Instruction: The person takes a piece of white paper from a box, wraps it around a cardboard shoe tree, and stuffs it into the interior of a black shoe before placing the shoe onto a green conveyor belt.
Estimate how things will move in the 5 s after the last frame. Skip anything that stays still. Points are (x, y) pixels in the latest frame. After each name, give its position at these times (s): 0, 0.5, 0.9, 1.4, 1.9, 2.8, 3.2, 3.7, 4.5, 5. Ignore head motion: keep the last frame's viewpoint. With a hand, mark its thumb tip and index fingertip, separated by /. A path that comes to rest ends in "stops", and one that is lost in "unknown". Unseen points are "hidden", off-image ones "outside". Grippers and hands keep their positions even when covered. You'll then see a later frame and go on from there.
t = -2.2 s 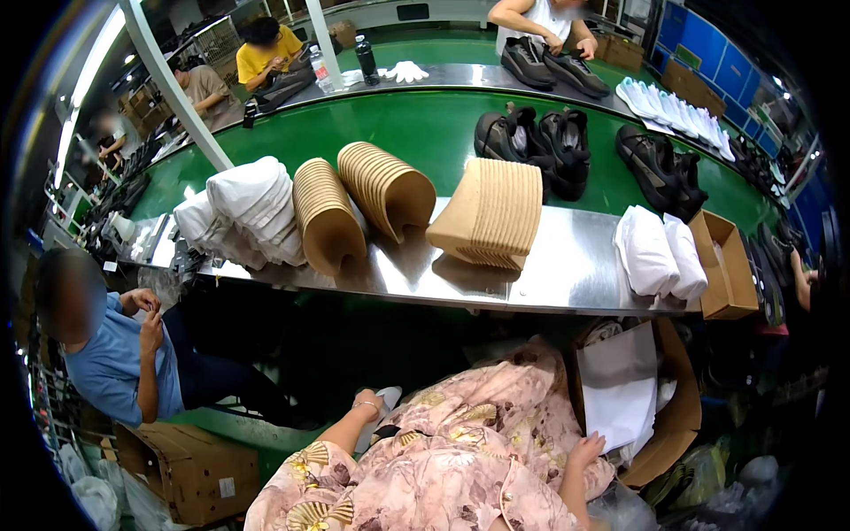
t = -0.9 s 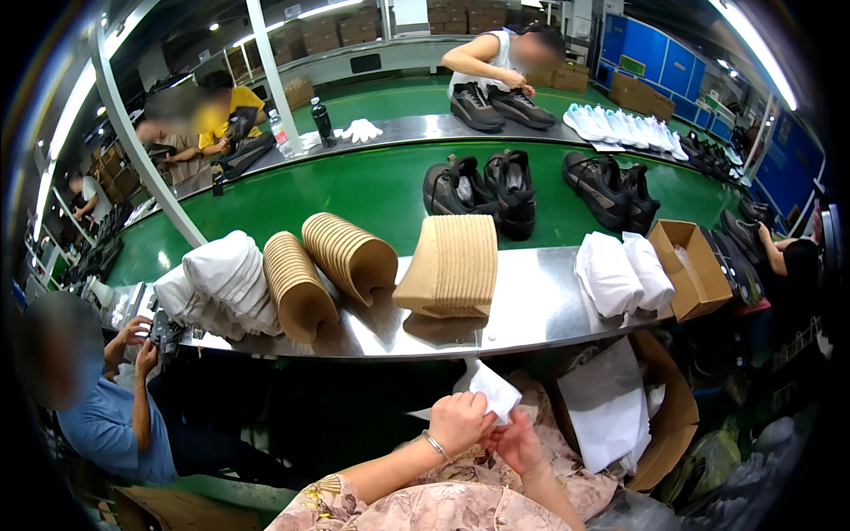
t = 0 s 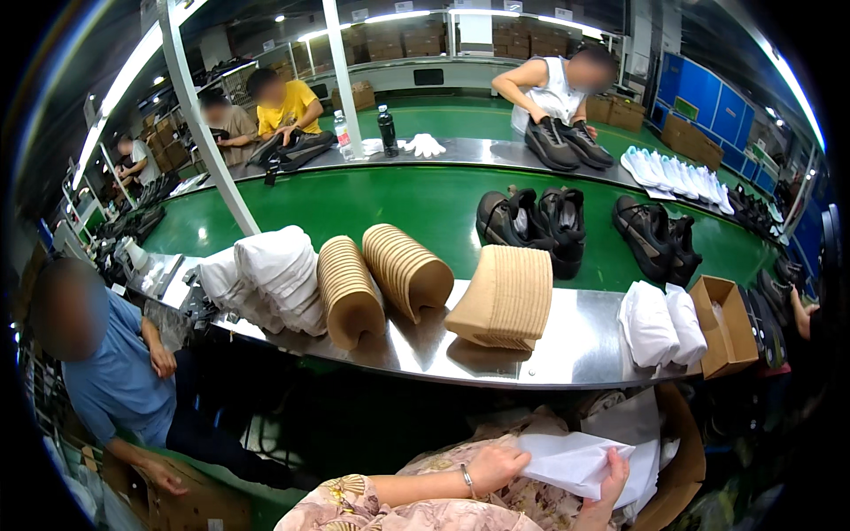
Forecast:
white tissue paper sheet: (571, 461) (571, 473) (566, 469) (557, 459) (558, 454) (553, 454) (533, 449) (529, 464) (485, 476) (472, 451)
left hand: (515, 467)/(521, 460) (521, 472)/(543, 446) (523, 470)/(544, 452) (519, 459)/(538, 443) (523, 458)/(537, 446) (520, 458)/(531, 449) (522, 458)/(532, 448) (515, 455)/(523, 443) (469, 476)/(479, 459) (217, 453)/outside
right hand: (613, 450)/(615, 440) (609, 454)/(609, 444) (602, 446)/(591, 438) (583, 445)/(585, 436) (578, 444)/(581, 434) (604, 424)/(616, 401) (537, 452)/(543, 421) (537, 461)/(542, 426) (501, 466)/(490, 456) (527, 443)/(525, 438)

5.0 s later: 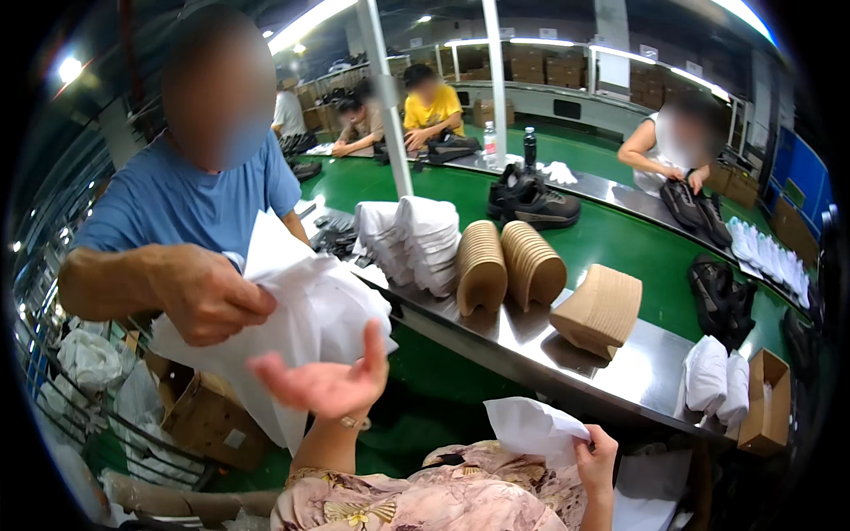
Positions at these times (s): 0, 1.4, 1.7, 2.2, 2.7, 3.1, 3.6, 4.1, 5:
white tissue paper sheet: (534, 429) hidden hidden outside (629, 529) (629, 522) (681, 515) (665, 463) (678, 451)
bunch of white paper sheets: (295, 319) (639, 484) (708, 508) (654, 507) (643, 495) (639, 489) (668, 491) stops
left hand: (370, 320)/(286, 372) (614, 476)/(621, 474) (694, 514)/(704, 516) (631, 502)/(640, 509) (599, 494)/(606, 494) (597, 484)/(610, 489) (641, 500)/(639, 501) (638, 454)/(645, 451) (608, 461)/(623, 456)
right hand: (580, 436)/(580, 431) (569, 523)/(576, 507) (633, 527)/(647, 518) outside outside outside/(619, 529) outside/(679, 530) (617, 480)/(637, 461) (685, 443)/(687, 439)

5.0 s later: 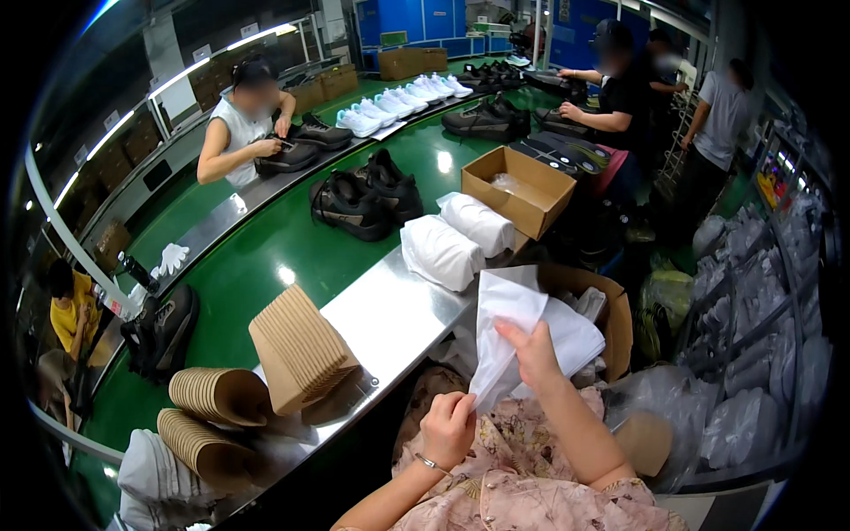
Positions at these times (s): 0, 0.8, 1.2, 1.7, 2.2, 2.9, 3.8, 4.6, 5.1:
white tissue paper sheet: (505, 332) (432, 388) (403, 388) (391, 398) (493, 399) (553, 367) (521, 341) (503, 354) (515, 346)
brown cardboard shoe tree: hidden (318, 335) (313, 330) (337, 315) (423, 340) (477, 337) (493, 342) (497, 336) (519, 311)
left hand: (470, 410)/(473, 397) (315, 342)/(296, 319) (339, 346)/(317, 316) (326, 350)/(311, 323) (364, 345)/(337, 317) (449, 356)/(437, 345) (480, 361)/(472, 340) (487, 377)/(487, 350) (490, 362)/(485, 356)
right hand: (501, 322)/(498, 315) (356, 329)/(357, 318) (328, 328)/(326, 337) (353, 329)/(350, 339) (456, 342)/(450, 351) (558, 327)/(554, 316) (485, 347)/(484, 322) (476, 365)/(487, 297) (501, 318)/(545, 270)

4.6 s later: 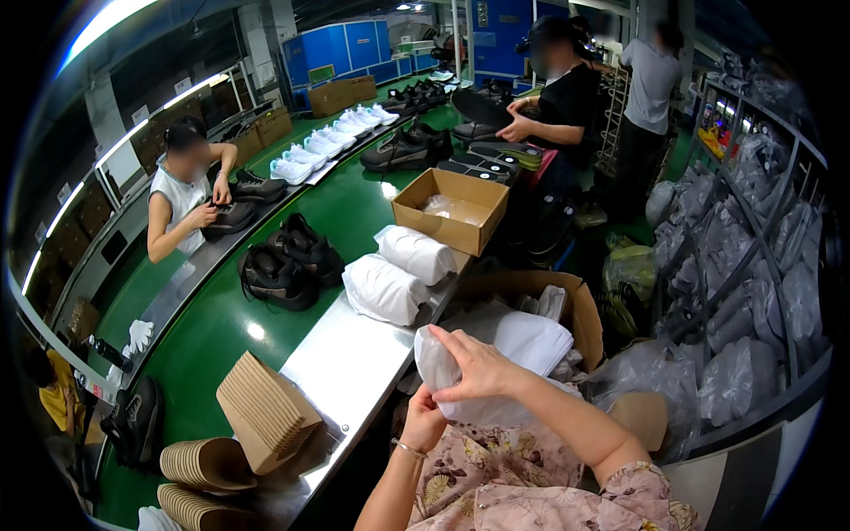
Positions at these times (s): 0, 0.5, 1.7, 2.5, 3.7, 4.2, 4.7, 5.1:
white tissue paper sheet: (465, 378) (475, 368) (450, 392) (424, 361) (408, 356) (391, 352) (398, 356) (382, 356)
brown cardboard shoe tree: (449, 365) (467, 336) (440, 373) (421, 361) (410, 356) (392, 353) (399, 357) (383, 357)
left hand: (454, 402)/(449, 376) (454, 388)/(449, 383) (408, 385)/(438, 364) (412, 369)/(424, 350) (380, 363)/(425, 331) (382, 371)/(419, 336) (377, 373)/(424, 337) (365, 364)/(398, 335)
right hand: (439, 394)/(437, 327) (456, 343)/(491, 288) (481, 356)/(465, 357) (475, 395)/(468, 336) (452, 367)/(450, 364) (449, 369)/(449, 360) (455, 380)/(438, 368) (450, 377)/(439, 365)

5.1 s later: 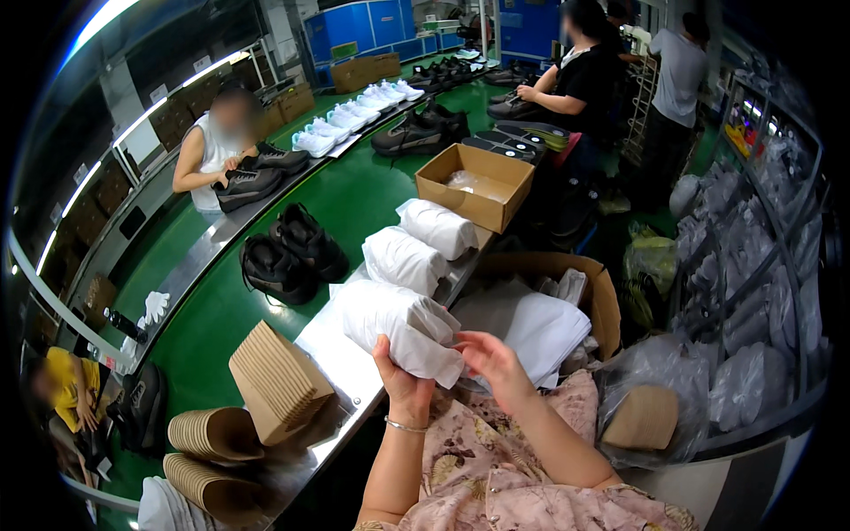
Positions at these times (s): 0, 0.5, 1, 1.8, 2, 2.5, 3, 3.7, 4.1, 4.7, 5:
white tissue paper sheet: (398, 329) (409, 327) (399, 326) (420, 327) (409, 323) (422, 326) (426, 324) (453, 339) (441, 287) (451, 265) (446, 265)
brown cardboard shoe tree: (398, 329) (409, 327) (399, 326) (420, 327) (409, 323) (422, 326) (426, 324) (453, 339) (440, 283) (451, 265) (446, 265)
left hand: (380, 336)/(416, 308) (393, 338)/(421, 317) (390, 345)/(424, 317) (406, 350)/(446, 315) (404, 347)/(435, 315) (421, 347)/(442, 321) (445, 347)/(444, 325) (400, 304)/(405, 305) (369, 239)/(401, 239) (433, 298)/(448, 291) (427, 300)/(447, 285)
right hand: (466, 354)/(456, 341) (453, 354)/(447, 344) (462, 341)/(438, 331) (474, 356)/(462, 324) (489, 346)/(472, 338) (486, 339)/(467, 327) (449, 373)/(503, 306) (475, 371)/(502, 314) (459, 296)/(487, 270) (453, 307)/(507, 281) (455, 314)/(506, 283)

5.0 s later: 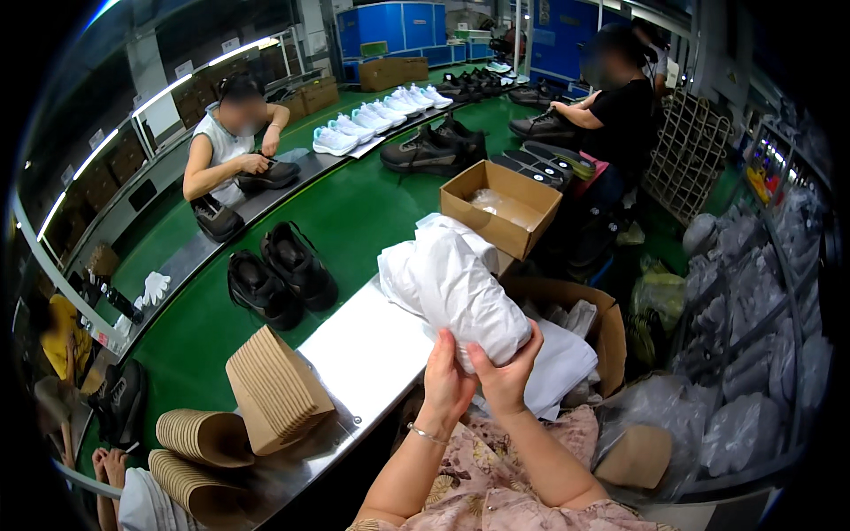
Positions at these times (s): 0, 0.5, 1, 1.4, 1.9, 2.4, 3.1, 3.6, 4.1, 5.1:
white tissue paper sheet: (465, 295) (446, 274) (439, 263) (444, 231) (432, 254) (429, 264) (442, 274) (421, 271) (407, 278) (414, 324)
brown cardboard shoe tree: (465, 295) (446, 274) (439, 263) (444, 231) (432, 254) (429, 264) (442, 274) (421, 271) (407, 278) (414, 324)
left hand: (441, 329)/(462, 315) (392, 251)/(395, 255) (390, 209)/(403, 220) (417, 258)/(430, 259) (402, 258)/(423, 250) (392, 273)/(413, 260) (406, 282)/(433, 277) (395, 286)/(411, 274) (383, 297)/(404, 282) (379, 312)/(348, 302)
right hand: (469, 347)/(523, 320) (458, 331)/(503, 287) (461, 292)/(492, 241) (451, 281)/(500, 243) (443, 308)/(475, 240) (443, 304)/(455, 249) (452, 306)/(470, 263) (429, 317)/(462, 264) (417, 324)/(452, 283) (439, 364)/(468, 319)

